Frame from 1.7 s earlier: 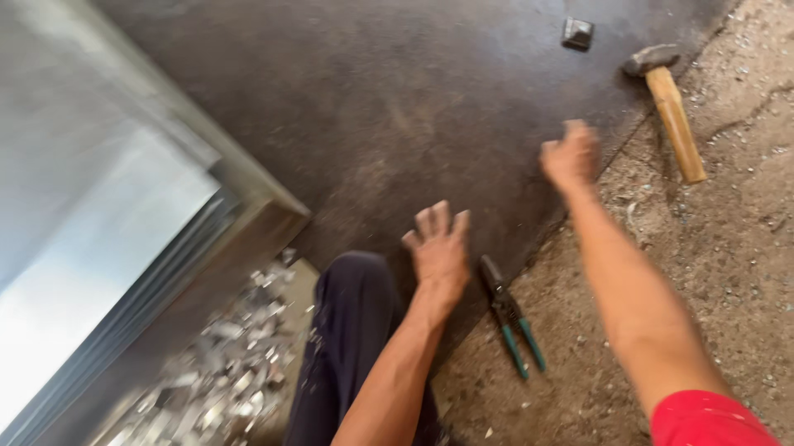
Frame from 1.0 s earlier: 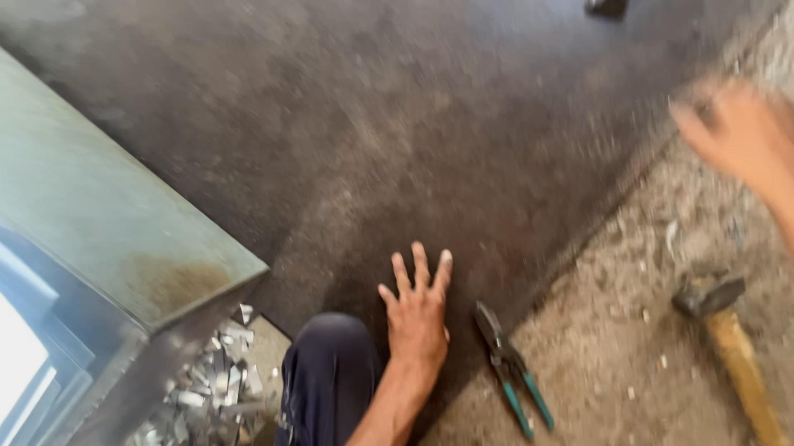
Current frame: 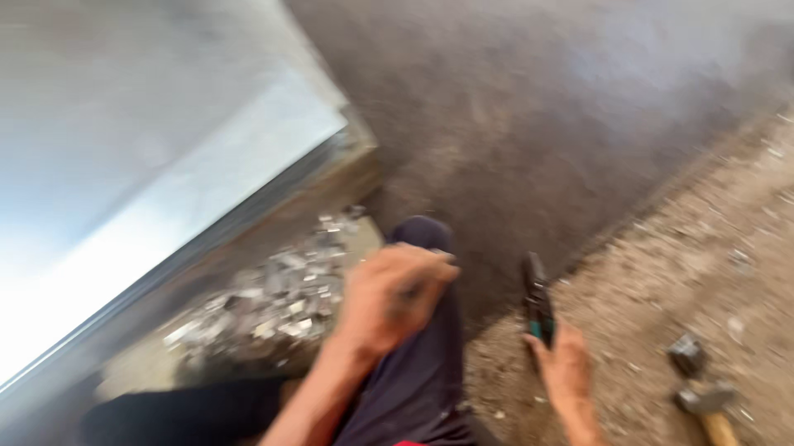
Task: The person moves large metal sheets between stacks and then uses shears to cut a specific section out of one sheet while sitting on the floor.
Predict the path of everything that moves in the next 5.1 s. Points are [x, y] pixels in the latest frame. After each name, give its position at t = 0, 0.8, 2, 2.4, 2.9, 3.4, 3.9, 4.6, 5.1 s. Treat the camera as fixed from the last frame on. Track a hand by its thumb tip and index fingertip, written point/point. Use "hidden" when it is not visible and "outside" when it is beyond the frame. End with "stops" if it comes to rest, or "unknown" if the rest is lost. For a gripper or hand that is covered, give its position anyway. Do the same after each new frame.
teal-handled tin snips: [538, 307] [385, 279] [306, 370] [294, 379] [278, 388] [296, 342] [284, 333] [329, 322] [271, 397]
large galvanized metal sheet: [136, 142] outside outside outside outside [13, 349] [25, 346] outside outside
left hand: [432, 279]/[434, 267] outside [80, 424]/[97, 410] [52, 428]/[68, 418] [32, 405]/[78, 427] [186, 322]/[201, 306] [193, 320]/[199, 308] [115, 405]/[129, 390] [76, 423]/[92, 405]
right hand: [527, 338]/[558, 322] [380, 367]/[366, 335] outside/[315, 402] [315, 432]/[303, 421] [305, 442]/[307, 431] [282, 428]/[286, 379] [271, 414]/[275, 385] [348, 371]/[351, 359] outside/[279, 439]

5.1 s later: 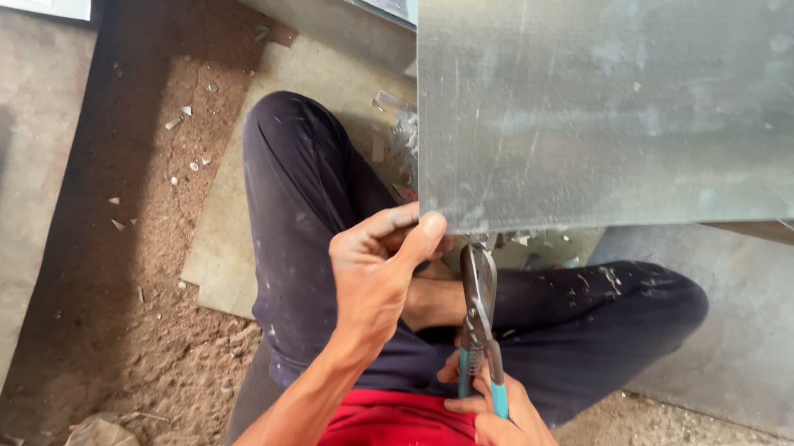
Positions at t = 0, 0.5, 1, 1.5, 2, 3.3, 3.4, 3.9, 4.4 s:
teal-handled tin snips: [480, 328] [467, 291] [474, 291] [563, 379] [610, 373] [596, 352] [590, 351] [526, 328] [488, 295]
large galvanized metal sheet: [605, 111] [555, 111] [563, 115] [499, 102] [577, 166] [476, 98] [458, 85] [653, 86] [582, 94]
left hand: [433, 220]/[438, 210] [427, 218]/[430, 211] [433, 201]/[433, 209] [594, 262]/[587, 277] [656, 316]/[649, 307] [515, 256]/[498, 234] [322, 133]/[297, 108] [484, 200]/[480, 189] [444, 211]/[447, 206]
right hand: [484, 417]/[455, 362] [468, 376]/[436, 315] [467, 357]/[462, 351] [528, 441]/[514, 375] [583, 438]/[564, 369] [584, 408]/[582, 395] [568, 411]/[567, 402] [504, 406]/[479, 356] [489, 386]/[457, 317]

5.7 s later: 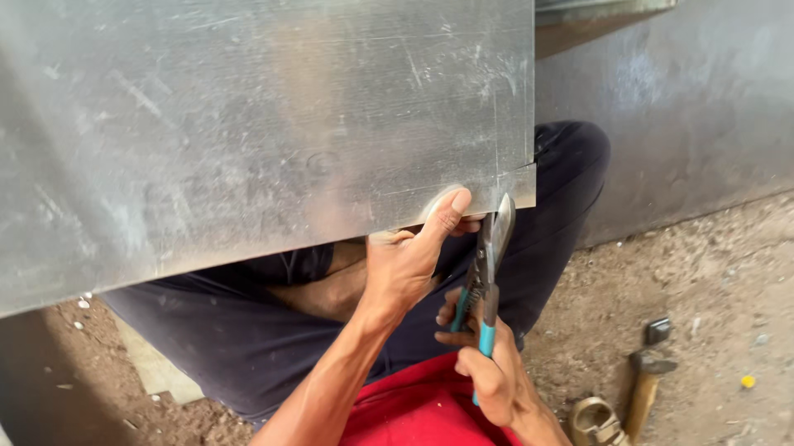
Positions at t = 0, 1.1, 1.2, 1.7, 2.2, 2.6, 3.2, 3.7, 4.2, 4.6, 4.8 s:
teal-handled tin snips: [486, 279] [539, 273] [513, 251] [527, 271] [426, 288] [375, 276] [378, 278] [465, 311] [494, 281] [495, 274] [501, 276]
large galvanized metal sheet: [267, 130] [218, 122] [229, 129] [225, 110] [408, 66] [375, 85] [355, 93] [349, 103] [292, 122] [293, 127] [274, 110]
left hand: [459, 204]/[463, 197] [484, 201]/[481, 188] [458, 222]/[455, 206] [430, 262]/[418, 215] [271, 225]/[281, 218] [253, 240]/[254, 228] [244, 239]/[245, 233] [312, 195]/[331, 245] [488, 214]/[489, 202] [487, 214]/[489, 204] [471, 213]/[467, 208]
right hand: [468, 359]/[449, 303] [513, 328]/[507, 317] [508, 319]/[506, 309] [502, 332]/[498, 321] [440, 363]/[420, 340] [373, 370]/[345, 318] [368, 348]/[365, 345] [466, 368]/[442, 343] [493, 359]/[471, 303] [487, 344]/[474, 329] [515, 327]/[513, 312]

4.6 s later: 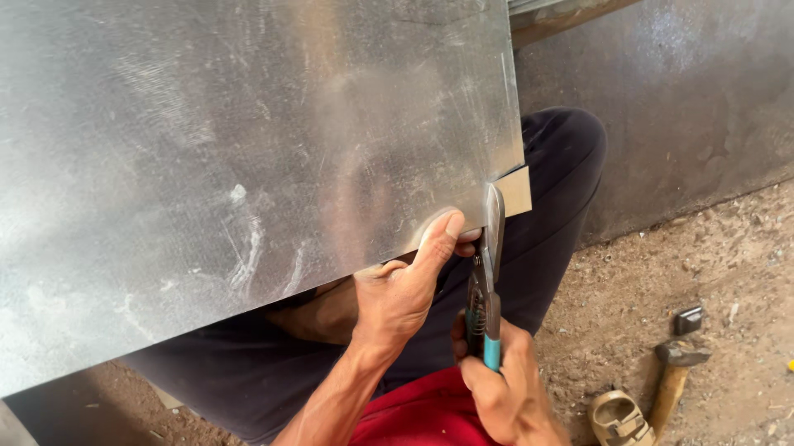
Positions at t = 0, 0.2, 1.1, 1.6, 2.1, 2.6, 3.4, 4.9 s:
teal-handled tin snips: [486, 279] [494, 280] [454, 310] [454, 310] [454, 310] [468, 290] [454, 283] [513, 308]
large galvanized metal sheet: [254, 149] [217, 137] [215, 120] outside [771, 169] [684, 146] stops
large galvanized metal sheet: hidden hidden hidden [655, 44] [655, 44] [125, 110] [87, 131] [197, 153]
left hand: [455, 227]/[458, 215] [432, 230]/[434, 221] [58, 298]/[53, 271] [694, 176]/[687, 161] [252, 78]/[262, 49] [76, 193]/outside [183, 313]/[197, 295] [400, 233]/[410, 229]
right hand: [471, 359]/[460, 341] [503, 338]/[502, 321] [469, 245]/[460, 251] [716, 319]/[719, 306] [686, 277]/[685, 260] [486, 356]/[519, 322] [437, 372]/[433, 333] [478, 406]/[460, 334]

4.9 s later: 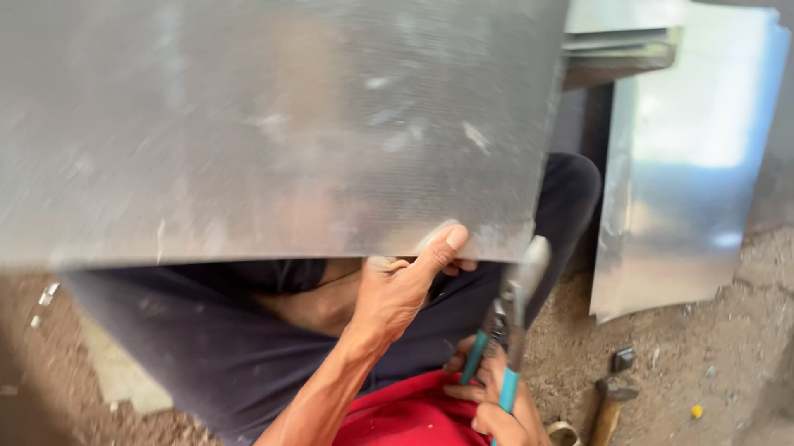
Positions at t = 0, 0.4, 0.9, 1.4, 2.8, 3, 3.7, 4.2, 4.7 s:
teal-handled tin snips: [507, 325] [492, 308] [499, 295] [502, 293] [403, 275] [463, 318] [494, 308] [512, 293] [520, 283]
large galvanized metal sheet: [275, 130] [326, 142] [298, 133] [130, 171] [306, 106] [395, 102] [345, 159] [323, 163] [213, 194]
left hand: [453, 238]/[458, 235] [490, 236]/[490, 229] [470, 225]/[465, 213] [262, 255]/[254, 240] [240, 141]/[250, 192] [302, 191]/[323, 236] [496, 249]/[499, 241] [497, 239]/[487, 226] [309, 258]/[316, 230]
right hand: [487, 412]/[466, 344] [479, 386]/[459, 323] [501, 351]/[506, 329] [499, 350]/[500, 341] [394, 353]/[385, 340] [474, 386]/[445, 352] [503, 395]/[478, 340] [540, 362]/[540, 334] [526, 352]/[522, 343]

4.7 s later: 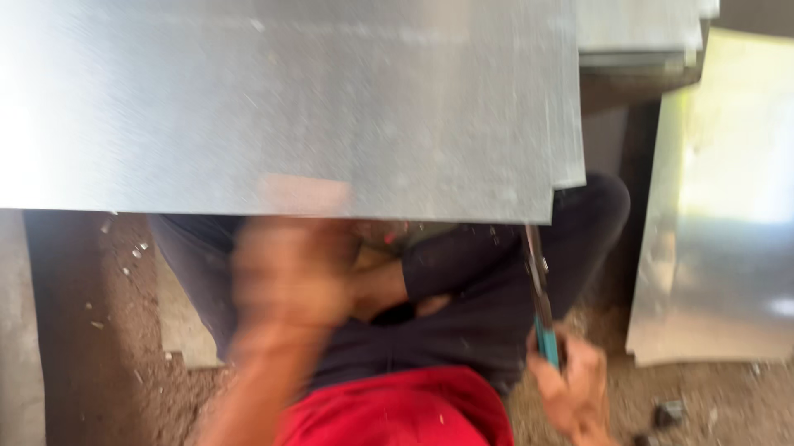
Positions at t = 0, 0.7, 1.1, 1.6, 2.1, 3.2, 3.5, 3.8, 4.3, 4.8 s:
teal-handled tin snips: [540, 295] [422, 298] [388, 266] [388, 271] [516, 308] [518, 276] [500, 285] [467, 297] [381, 262] [385, 266]
large galvanized metal sheet: [292, 109] [351, 72] [329, 67] [348, 86] [318, 115] [295, 122] [273, 111] [412, 99] [404, 93] [394, 94]
left hand: [346, 214]/[354, 194] [266, 214]/[276, 201] [269, 211]/[281, 202] [252, 134]/[262, 176] [457, 212]/[464, 213] [498, 197]/[498, 191] [312, 207]/[333, 196] [241, 196]/[256, 197] [311, 207]/[315, 196] [301, 169]/[297, 180]
right hand: [537, 355]/[534, 346] [432, 358]/[409, 330] [401, 344]/[384, 299] [399, 340]/[397, 336] [487, 385]/[473, 329] [521, 333]/[519, 321] [499, 342]/[497, 337] [462, 361]/[451, 350] [381, 344]/[361, 304] [390, 331]/[384, 328]

